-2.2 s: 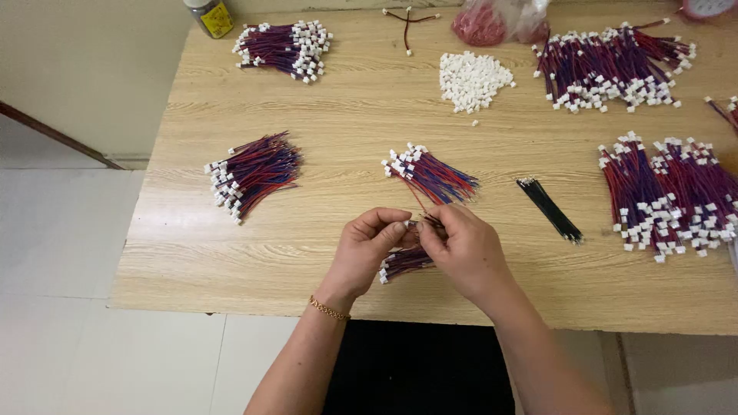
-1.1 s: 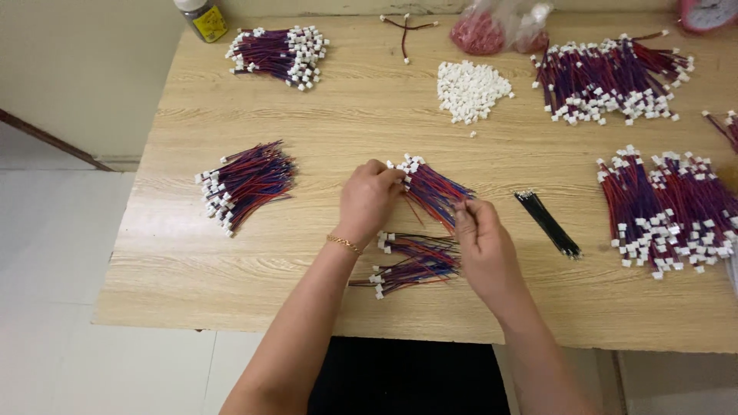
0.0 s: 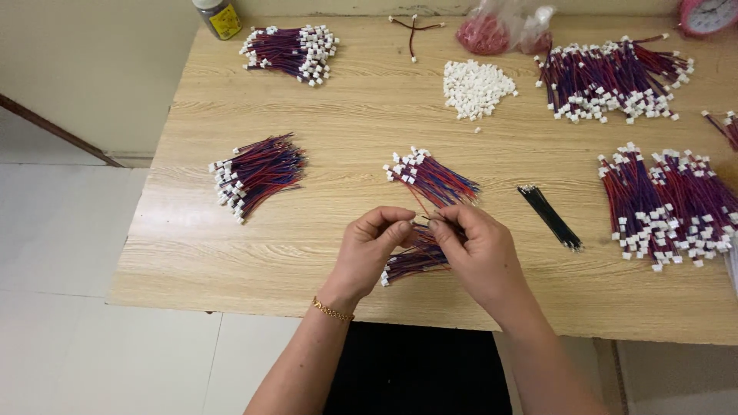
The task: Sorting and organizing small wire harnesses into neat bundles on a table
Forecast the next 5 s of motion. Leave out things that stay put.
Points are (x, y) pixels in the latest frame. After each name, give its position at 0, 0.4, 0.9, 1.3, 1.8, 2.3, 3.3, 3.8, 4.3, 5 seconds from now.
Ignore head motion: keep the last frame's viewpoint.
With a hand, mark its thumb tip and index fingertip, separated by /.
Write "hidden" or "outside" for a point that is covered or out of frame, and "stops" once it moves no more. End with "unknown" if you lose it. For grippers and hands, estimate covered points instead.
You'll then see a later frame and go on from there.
red and blue wire harness with white connector: hidden hidden hidden hidden hidden (434, 190) (429, 223) (429, 227) stops
small bunch of black wires: (453, 228) (450, 231) (448, 233) (441, 229) (434, 226) (466, 196) (452, 228) (453, 229) (453, 232) (447, 231)
left hand: (409, 225)/(411, 214) (406, 225)/(410, 216) (409, 229)/(413, 220) (412, 230)/(416, 221) (410, 228)/(412, 220) (414, 186)/(414, 178) (416, 219)/(416, 215) (414, 226)/(415, 216) (413, 232)/(415, 220) (412, 234)/(410, 217)
right hand: (436, 224)/(434, 220) (432, 230)/(433, 227) (431, 229)/(433, 232) (426, 230)/(431, 233) (419, 225)/(423, 225) (464, 199)/(464, 202) (434, 226)/(429, 220) (435, 229)/(436, 226) (433, 230)/(437, 228) (429, 234)/(435, 233)

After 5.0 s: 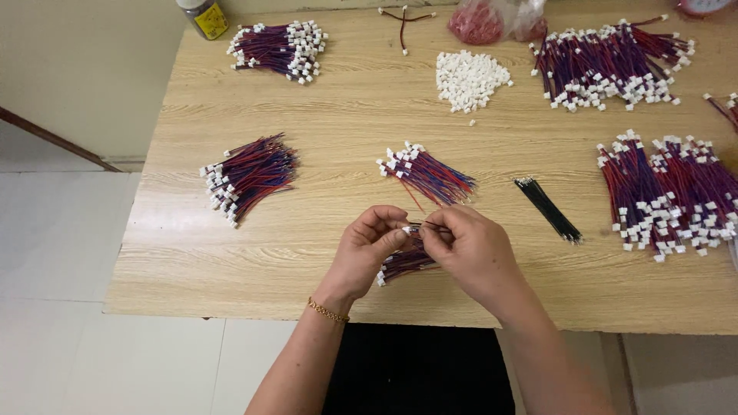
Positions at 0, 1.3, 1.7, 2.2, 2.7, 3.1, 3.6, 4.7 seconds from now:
red and blue wire harness with white connector: hidden hidden (424, 183) (410, 188) (417, 218) (413, 227) stops
small bunch of black wires: (439, 228) hidden (456, 203) (446, 213) (440, 224) hidden hidden hidden
left hand: (405, 232)/(404, 215) (389, 227)/(394, 221) (403, 182)/(401, 170) (395, 183)/(392, 173) (406, 230)/(406, 217) (397, 228)/(402, 218) (403, 233)/(409, 224) (405, 229)/(411, 222)
right hand: (421, 232)/(428, 231) (433, 203)/(427, 208) (451, 202)/(452, 205) (437, 213)/(435, 214) (426, 218)/(423, 218) (417, 235)/(420, 234) (419, 236)/(425, 239) (415, 229)/(416, 228)

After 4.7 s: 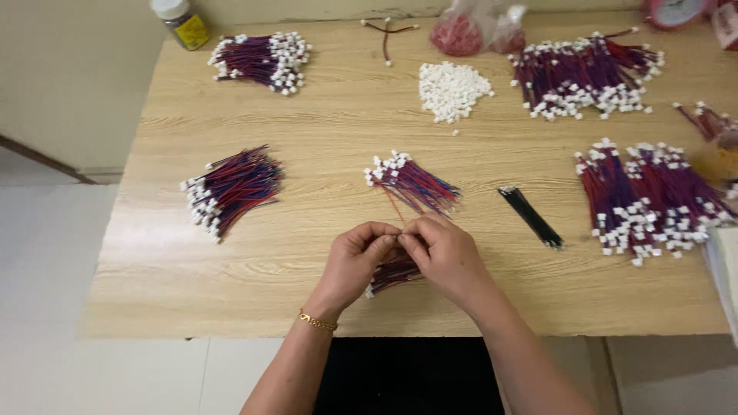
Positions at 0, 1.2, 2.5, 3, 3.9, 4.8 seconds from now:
red and blue wire harness with white connector: hidden (401, 193) (379, 203) (401, 222) (398, 226) (399, 232)
small bunch of black wires: hidden (541, 178) (434, 209) (423, 231) (424, 231) (416, 234)
left hand: (393, 239)/(399, 231) (372, 190)/(374, 183) (345, 200)/(343, 194) (387, 226)/(390, 218) (384, 229)/(386, 218) (375, 233)/(383, 227)
right hand: (403, 239)/(404, 237) (545, 181)/(546, 176) (421, 213)/(416, 211) (407, 232)/(400, 230) (404, 236)/(404, 232) (397, 242)/(404, 239)

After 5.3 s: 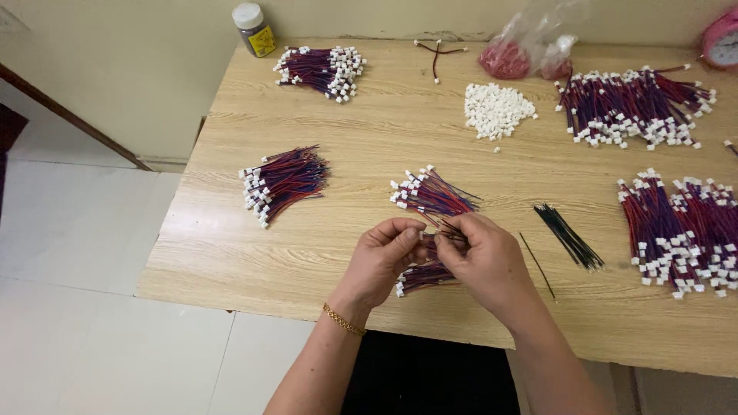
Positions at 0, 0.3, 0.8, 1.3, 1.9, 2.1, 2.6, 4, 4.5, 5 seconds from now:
red and blue wire harness with white connector: hidden hidden hidden hidden hidden hidden (429, 205) (456, 246) (463, 261) (457, 249)
small bunch of black wires: (455, 235) (453, 238) (574, 227) (532, 243) (543, 224) (534, 221) (502, 225) (488, 253) (503, 244) (504, 251)
single black wire: (537, 266) (537, 266) (537, 266) (527, 246) (530, 229) (515, 225) (484, 227) hidden hidden hidden
left hand: (416, 230)/(423, 226) (419, 234)/(424, 229) (411, 249)/(415, 244) (399, 243)/(401, 235) (409, 209)/(404, 201) (416, 215)/(416, 207) (406, 207)/(404, 195) (443, 251)/(447, 244) (449, 265)/(456, 255) (441, 253)/(437, 237)
right hand: (437, 237)/(443, 235) (431, 240)/(437, 235) (566, 238)/(554, 231) (527, 251)/(537, 250) (536, 229)/(538, 234) (524, 225)/(518, 229) (496, 231)/(487, 231) (489, 210)/(478, 218) (510, 203)/(504, 210) (507, 208)/(499, 214)

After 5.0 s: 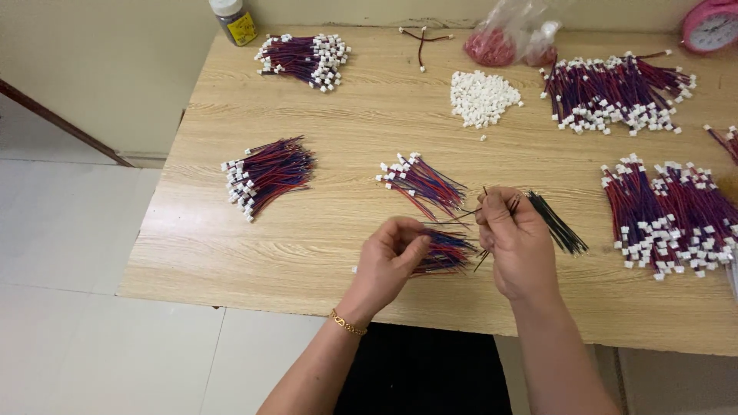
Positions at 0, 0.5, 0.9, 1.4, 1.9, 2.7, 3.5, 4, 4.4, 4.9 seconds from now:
red and blue wire harness with white connector: (443, 236) (436, 232) (436, 236) (429, 230) (430, 234) (433, 236) hidden hidden hidden hidden
red and blue wire harness with white connector: hidden hidden hidden hidden hidden hidden hidden (431, 195) (431, 196) (429, 219)
small bunch of black wires: (489, 236) (522, 210) (453, 241) (451, 242) (452, 241) (447, 240) (435, 236) (454, 216) (464, 215) (456, 225)
left hand: (427, 241)/(423, 225) (416, 233)/(416, 227) (423, 235)/(429, 227) (413, 227)/(418, 221) (413, 232)/(422, 229) (421, 231)/(428, 228) (403, 205)/(401, 199) (413, 193)/(407, 190) (410, 189)/(410, 179) (413, 221)/(416, 213)
right hand: (492, 193)/(484, 199) (513, 193)/(512, 189) (439, 242)/(437, 231) (434, 240)/(434, 234) (437, 244)/(437, 233) (432, 244)/(431, 236) (425, 243)/(425, 236) (445, 217)/(450, 218) (446, 211)/(445, 208) (436, 218)/(437, 214)

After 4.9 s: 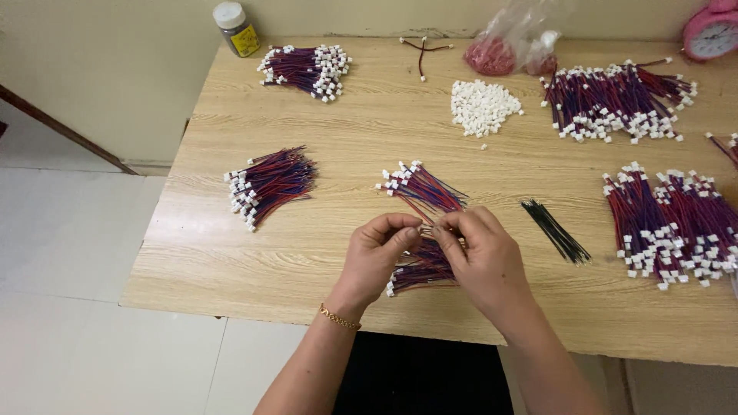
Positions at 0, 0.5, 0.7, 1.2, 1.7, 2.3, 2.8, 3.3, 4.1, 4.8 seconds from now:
red and blue wire harness with white connector: hidden hidden hidden hidden hidden hidden hidden hidden (409, 175) (427, 233)
small bunch of black wires: (458, 236) (457, 243) (456, 243) (452, 243) (472, 212) (504, 223) (538, 221) (478, 217) (480, 227) (453, 236)
left hand: (415, 231)/(418, 223) (414, 234)/(418, 227) (416, 235)/(421, 228) (423, 238)/(427, 231) (396, 222)/(396, 214) (480, 274)/(474, 259) (457, 261)/(456, 251) (412, 214)/(410, 205) (384, 193)/(379, 179) (410, 234)/(413, 222)
right hand: (437, 229)/(439, 225) (438, 242)/(440, 237) (442, 242)/(441, 237) (436, 245)/(440, 239) (480, 209)/(465, 208) (510, 183)/(486, 189) (568, 180)/(544, 180) (467, 210)/(462, 213) (458, 222)/(457, 220) (434, 235)/(434, 231)

